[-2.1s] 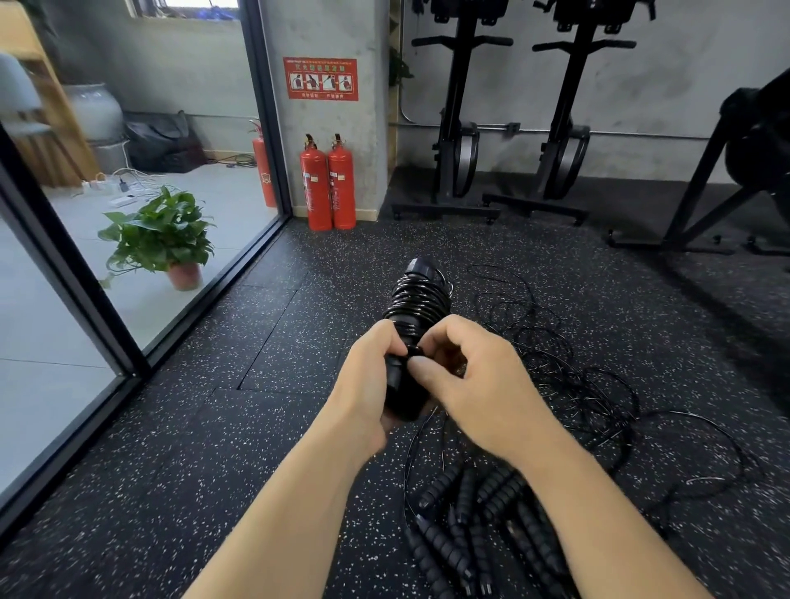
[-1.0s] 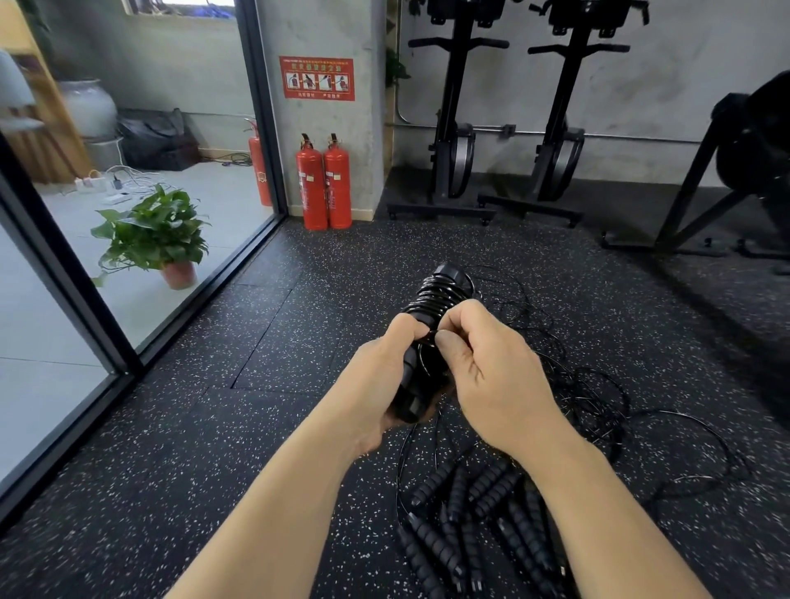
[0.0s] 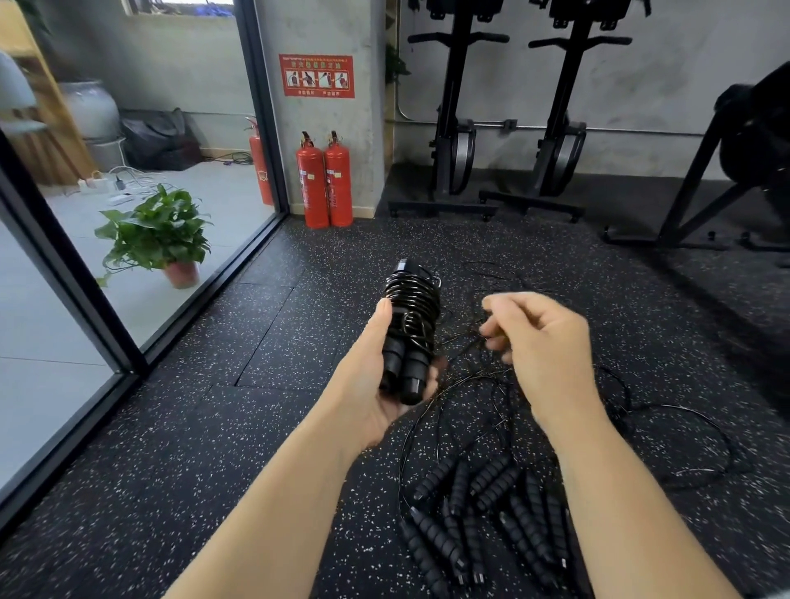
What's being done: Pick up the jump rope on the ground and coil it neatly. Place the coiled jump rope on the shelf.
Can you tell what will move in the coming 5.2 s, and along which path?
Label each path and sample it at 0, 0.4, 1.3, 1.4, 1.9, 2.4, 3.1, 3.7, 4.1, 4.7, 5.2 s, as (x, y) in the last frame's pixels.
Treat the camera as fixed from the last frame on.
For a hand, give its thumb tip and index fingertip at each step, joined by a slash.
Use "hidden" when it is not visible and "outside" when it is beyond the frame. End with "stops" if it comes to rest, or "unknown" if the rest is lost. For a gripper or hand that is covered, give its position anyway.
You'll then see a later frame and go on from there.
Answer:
black jump rope with foam handles: (410, 331) (443, 358) (713, 377) (775, 387) outside outside outside outside hidden hidden hidden
black jump rope with foam handles: (430, 546) (430, 546) (430, 546) (430, 546) (430, 546) (430, 546) (430, 546) (430, 546) (430, 546) (430, 546) (437, 530)
left hand: (395, 300)/(426, 335) (439, 337)/(462, 366) outside outside unknown
right hand: (491, 298)/(478, 305) (457, 360)/(448, 373) outside outside unknown

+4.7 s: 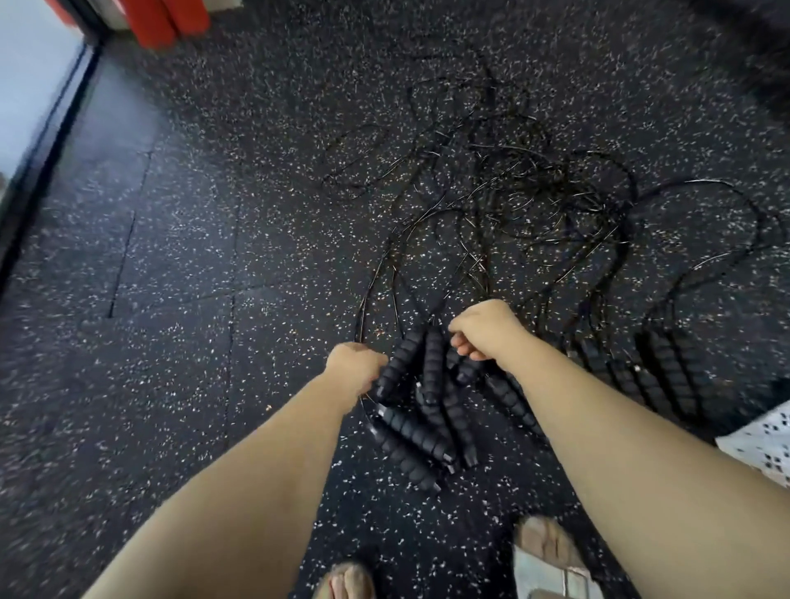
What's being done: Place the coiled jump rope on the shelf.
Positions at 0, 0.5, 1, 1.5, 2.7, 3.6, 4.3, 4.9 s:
black jump rope with foam handles: (410, 442) (410, 455) (349, 424) (222, 413) hidden hidden hidden hidden
left hand: (385, 364)/(379, 355) (410, 417)/(351, 410) (368, 438)/(327, 415) (269, 413)/(237, 380) unknown
right hand: (454, 329)/(451, 335) (433, 346)/(427, 351) (419, 347)/(414, 352) (399, 337)/(393, 344) (261, 152)/(276, 172) outside (233, 77)/(261, 117) unknown

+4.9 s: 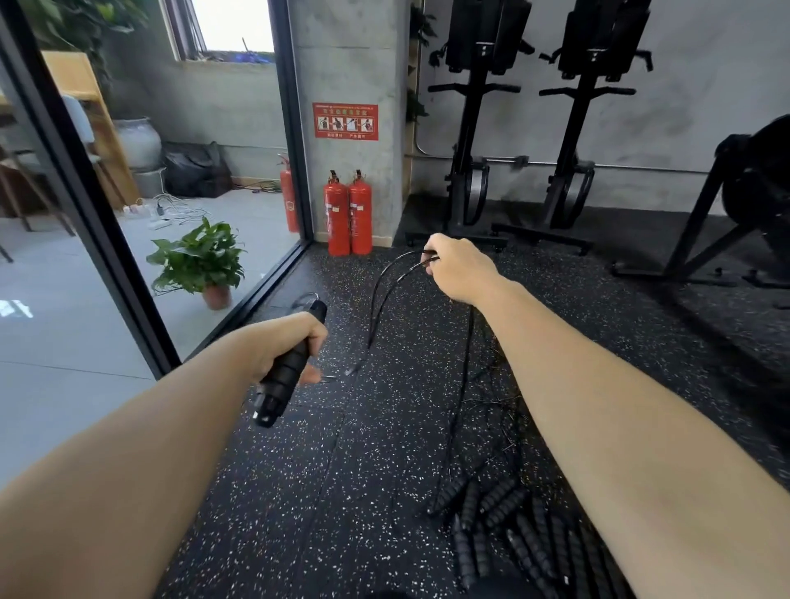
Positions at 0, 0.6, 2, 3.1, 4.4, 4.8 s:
black jump rope with foam handles: (291, 362) (334, 317) (393, 387) (380, 402) (330, 373) (359, 368)
left hand: (316, 357)/(314, 355) (358, 320)/(356, 314) (413, 405)/(397, 335) (420, 401)/(378, 360) (371, 366)/(351, 345) (405, 348)/(383, 344)
right hand: (436, 259)/(424, 262) (454, 278)/(448, 273) (413, 298)/(437, 345) (380, 311)/(395, 331) (454, 289)/(454, 338) (413, 327)/(421, 362)

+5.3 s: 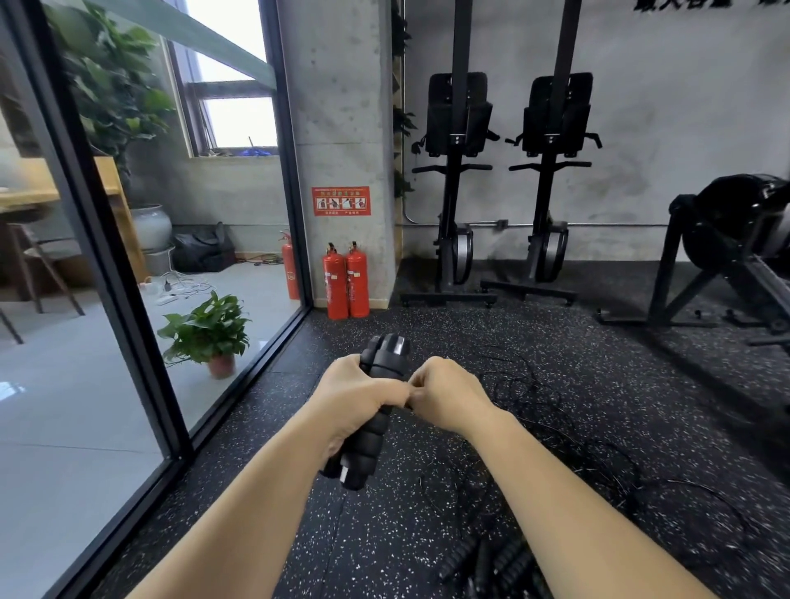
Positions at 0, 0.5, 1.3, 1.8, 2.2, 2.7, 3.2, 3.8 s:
black jump rope with foam handles: (369, 411) (351, 372) (383, 371) (348, 367) (346, 382) (352, 393) (347, 362) (404, 384)
left hand: (408, 400)/(397, 383) (358, 392)/(343, 369) (384, 401)/(378, 358) (368, 386)/(350, 367) (376, 395)/(358, 373) (388, 398)/(374, 380) (375, 372)/(346, 368) (390, 410)/(380, 375)
right hand: (402, 387)/(412, 412) (411, 303)/(447, 337) (356, 302)/(386, 328) (381, 355)/(380, 378) (362, 362)/(364, 380) (379, 359)/(371, 376) (400, 352)/(423, 384) (351, 279)/(405, 297)

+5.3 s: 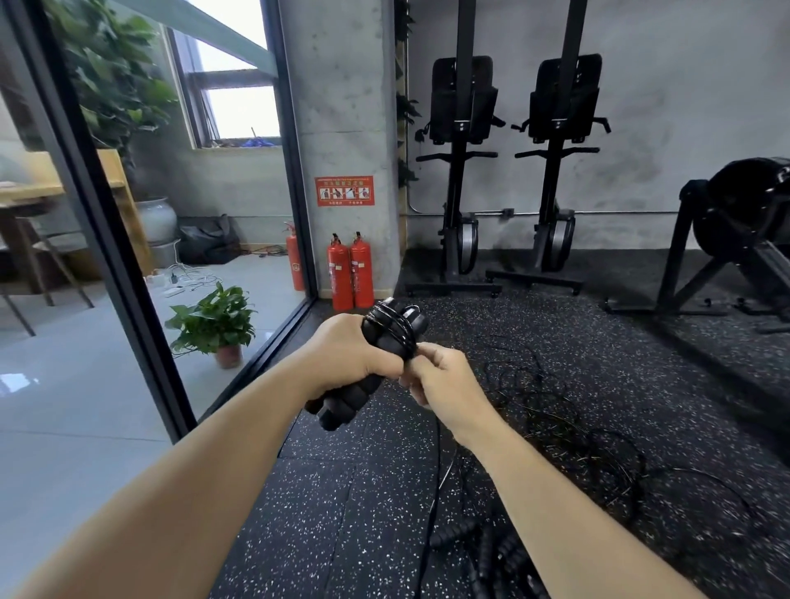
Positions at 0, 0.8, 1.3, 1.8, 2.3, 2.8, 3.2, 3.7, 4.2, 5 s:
black jump rope with foam handles: (374, 358) (373, 322) (340, 309) (367, 317) (439, 374) (447, 379) (454, 373) (438, 326) (398, 311) (441, 374)
left hand: (400, 375)/(381, 362) (404, 341)/(373, 321) (352, 334)/(325, 309) (362, 336)/(345, 311) (418, 392)/(412, 351) (428, 405)/(422, 358) (440, 408)/(449, 359) (448, 366)/(430, 320) (403, 336)/(374, 327) (409, 386)/(413, 361)
right hand: (408, 362)/(403, 376) (409, 339)/(397, 373) (409, 360)/(401, 395) (365, 304)/(404, 328) (389, 283)/(451, 317) (404, 316)/(460, 331) (421, 323)/(428, 349) (443, 354)/(447, 374) (422, 343)/(443, 382) (404, 321)/(468, 342)

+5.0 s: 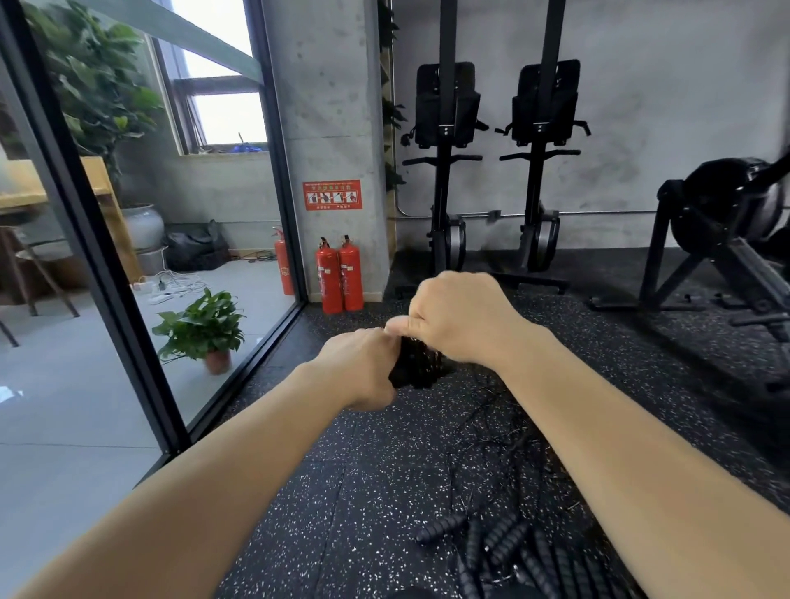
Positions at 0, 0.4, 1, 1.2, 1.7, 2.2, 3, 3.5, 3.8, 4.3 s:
black jump rope with foam handles: (413, 366) (452, 380) (471, 363) (461, 344) (403, 308) (396, 310) (413, 351) (441, 383) (453, 381) (467, 357)
left hand: (386, 378)/(389, 355) (415, 402)/(421, 367) (440, 396)/(443, 340) (454, 387)/(442, 312) (411, 341)/(372, 307) (421, 347)/(390, 341) (401, 367)/(382, 337) (402, 395)/(401, 366) (418, 384)/(414, 361) (450, 393)/(453, 347)
right hand: (376, 316)/(436, 333) (391, 281)/(450, 313) (416, 324)/(451, 373) (448, 349)/(445, 361) (400, 310)/(410, 346) (417, 310)/(411, 355) (386, 284)/(435, 312) (399, 291)/(453, 319) (407, 306)/(459, 328) (454, 355)/(454, 367)

